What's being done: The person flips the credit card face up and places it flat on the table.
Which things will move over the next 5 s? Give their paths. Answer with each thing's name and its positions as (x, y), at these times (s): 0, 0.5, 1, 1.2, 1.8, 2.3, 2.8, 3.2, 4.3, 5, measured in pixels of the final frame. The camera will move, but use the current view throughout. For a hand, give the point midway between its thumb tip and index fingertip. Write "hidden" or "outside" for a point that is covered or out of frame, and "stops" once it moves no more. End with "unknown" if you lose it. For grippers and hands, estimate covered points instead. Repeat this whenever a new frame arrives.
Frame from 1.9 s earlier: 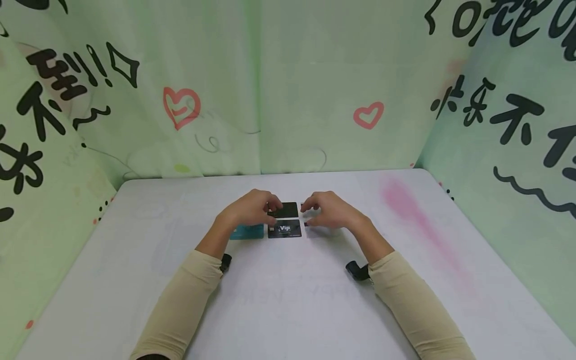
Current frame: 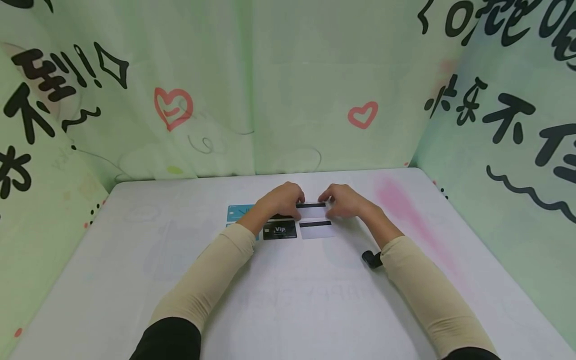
white card with black stripe: (311, 211) (312, 211) (313, 211) (314, 209) (313, 206) (314, 202) (317, 199) (319, 197) (323, 197) (325, 197)
right hand: (331, 207) (331, 207) (328, 207) (330, 207) (331, 204) (333, 201) (335, 196) (336, 192) (332, 192) (330, 199)

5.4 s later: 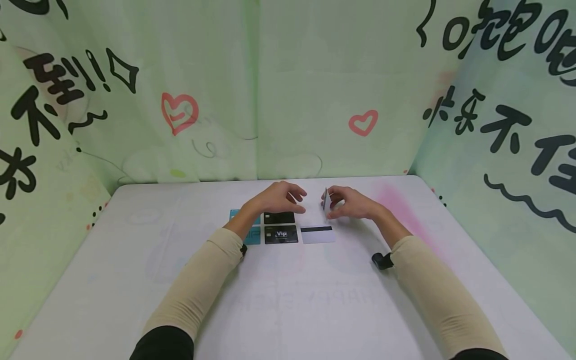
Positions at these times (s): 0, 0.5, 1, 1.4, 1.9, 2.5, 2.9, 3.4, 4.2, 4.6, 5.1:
white card with black stripe: (327, 202) (323, 204) (319, 206) (316, 209) (316, 210) stops

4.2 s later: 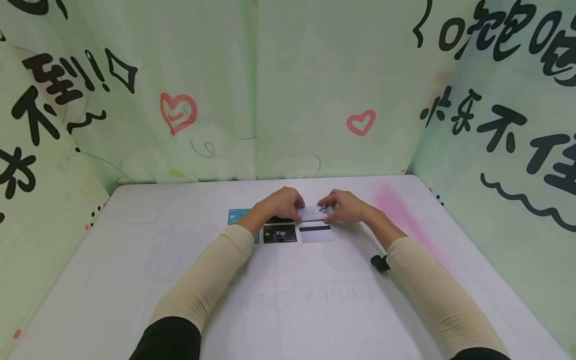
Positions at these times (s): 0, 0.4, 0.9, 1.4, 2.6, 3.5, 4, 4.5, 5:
left hand: (311, 213) (310, 213) (311, 213) (310, 213) (314, 220) (317, 233) stops
right hand: (329, 212) (328, 212) (329, 212) (329, 211) (334, 217) (335, 231) stops

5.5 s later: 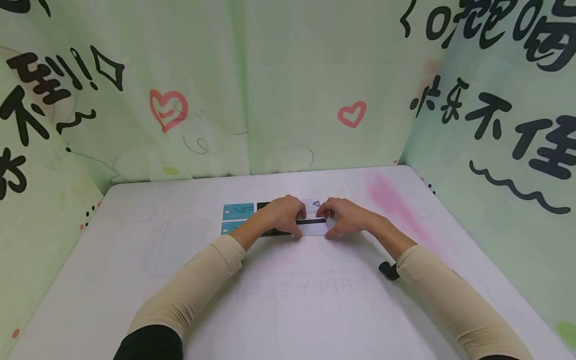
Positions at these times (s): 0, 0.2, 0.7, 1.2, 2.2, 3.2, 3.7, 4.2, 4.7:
white card with black stripe: (311, 227) (312, 227) (312, 223) (313, 221) (320, 212) (328, 208) stops
left hand: (310, 226) (310, 226) (311, 223) (311, 222) (309, 216) (312, 210) stops
right hand: (329, 225) (329, 225) (330, 222) (332, 219) (338, 207) (336, 204) (333, 206) (331, 212) (333, 216)

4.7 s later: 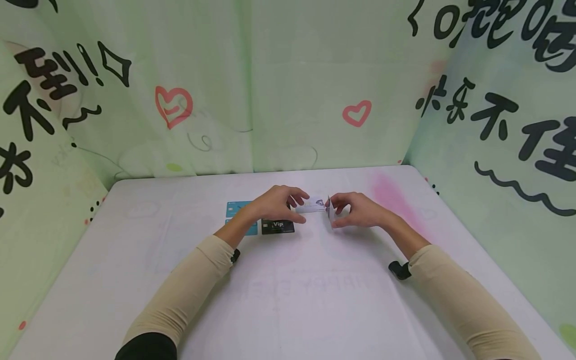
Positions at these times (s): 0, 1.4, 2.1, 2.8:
white card with black stripe: (329, 211) (324, 211) (319, 214) (315, 219)

